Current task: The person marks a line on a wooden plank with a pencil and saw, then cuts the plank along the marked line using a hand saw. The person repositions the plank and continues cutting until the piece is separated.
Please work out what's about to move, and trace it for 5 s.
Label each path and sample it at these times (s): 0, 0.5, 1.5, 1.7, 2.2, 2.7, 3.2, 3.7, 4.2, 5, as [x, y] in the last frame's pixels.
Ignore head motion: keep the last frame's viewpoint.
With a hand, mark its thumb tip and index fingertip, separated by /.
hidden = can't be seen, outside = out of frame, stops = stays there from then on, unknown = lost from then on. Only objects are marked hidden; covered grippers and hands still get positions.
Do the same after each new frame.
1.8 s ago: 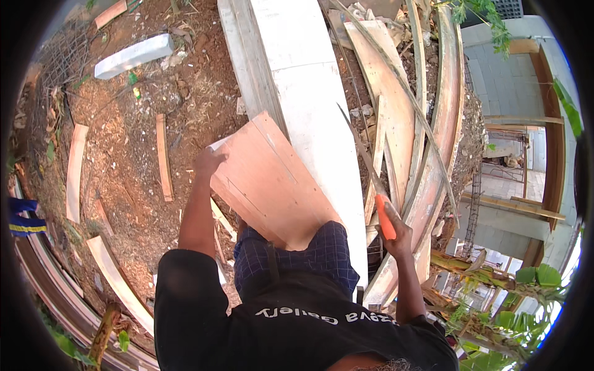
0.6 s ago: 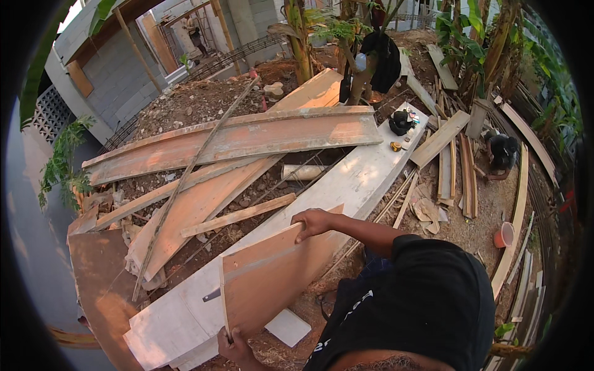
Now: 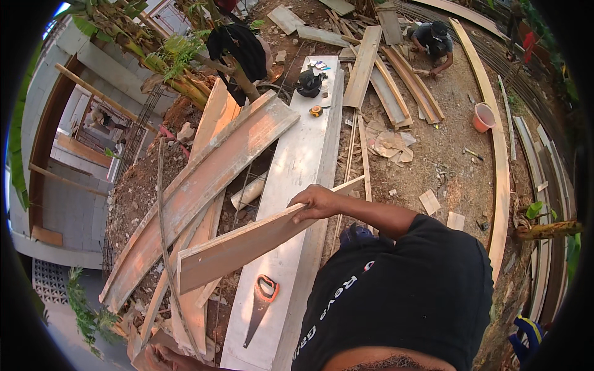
wooden plywood panel: [251, 239] [355, 184] [425, 205] [436, 182] [442, 148] [420, 119] [407, 109] [413, 106] stops
left hand: [161, 347]/[151, 349] [206, 251]/[203, 252] [316, 185]/[316, 188] [334, 163]/[333, 167] [337, 136]/[336, 140] [387, 162]/[384, 165] [388, 134]/[385, 138] [382, 138]/[382, 142] [395, 123]/[394, 124] [439, 110]/[435, 115]
right hand: [296, 224]/[291, 212] [371, 178]/[371, 171] [432, 212]/[440, 216] [441, 178]/[449, 183] [455, 128]/[461, 131] [447, 93]/[447, 95] [423, 90]/[421, 91] [462, 116]/[461, 117] [463, 123]/[461, 133] [491, 151]/[489, 154]

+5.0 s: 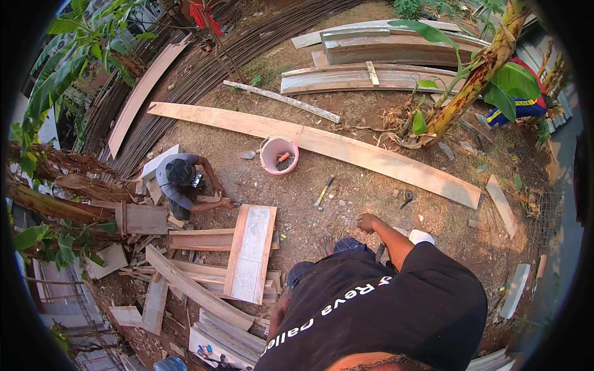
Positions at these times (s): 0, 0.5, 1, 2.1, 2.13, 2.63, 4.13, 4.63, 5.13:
left hand: [292, 294]/[294, 292] [264, 263]/[266, 263] [269, 251]/[271, 251] [301, 276]/[300, 275] [299, 274]/[299, 273] [293, 281]/[293, 281] [318, 304]/[319, 304] [317, 326]/[318, 325] [312, 324]/[315, 322]
right hand: [360, 225]/[359, 223] [383, 239]/[383, 240] [370, 223]/[368, 222] [321, 175]/[320, 175] [321, 174]/[320, 174] [287, 197]/[288, 197] [253, 238]/[252, 236] [257, 269]/[256, 267] [248, 269]/[248, 265]

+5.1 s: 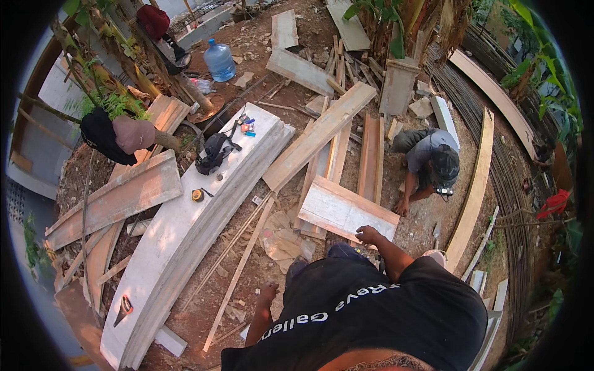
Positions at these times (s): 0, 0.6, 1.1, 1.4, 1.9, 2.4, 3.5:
left hand: [277, 284]/[278, 284] [271, 265]/[274, 269] [261, 242]/[264, 243] [217, 211]/[219, 213] [234, 219]/[235, 221] [225, 158]/[227, 161] [267, 80]/[267, 84]
right hand: [356, 236]/[357, 231] [369, 231]/[369, 228] [365, 229]/[368, 227] [332, 202]/[335, 201] [325, 202]/[329, 203] [327, 175]/[329, 177] [331, 74]/[333, 78]

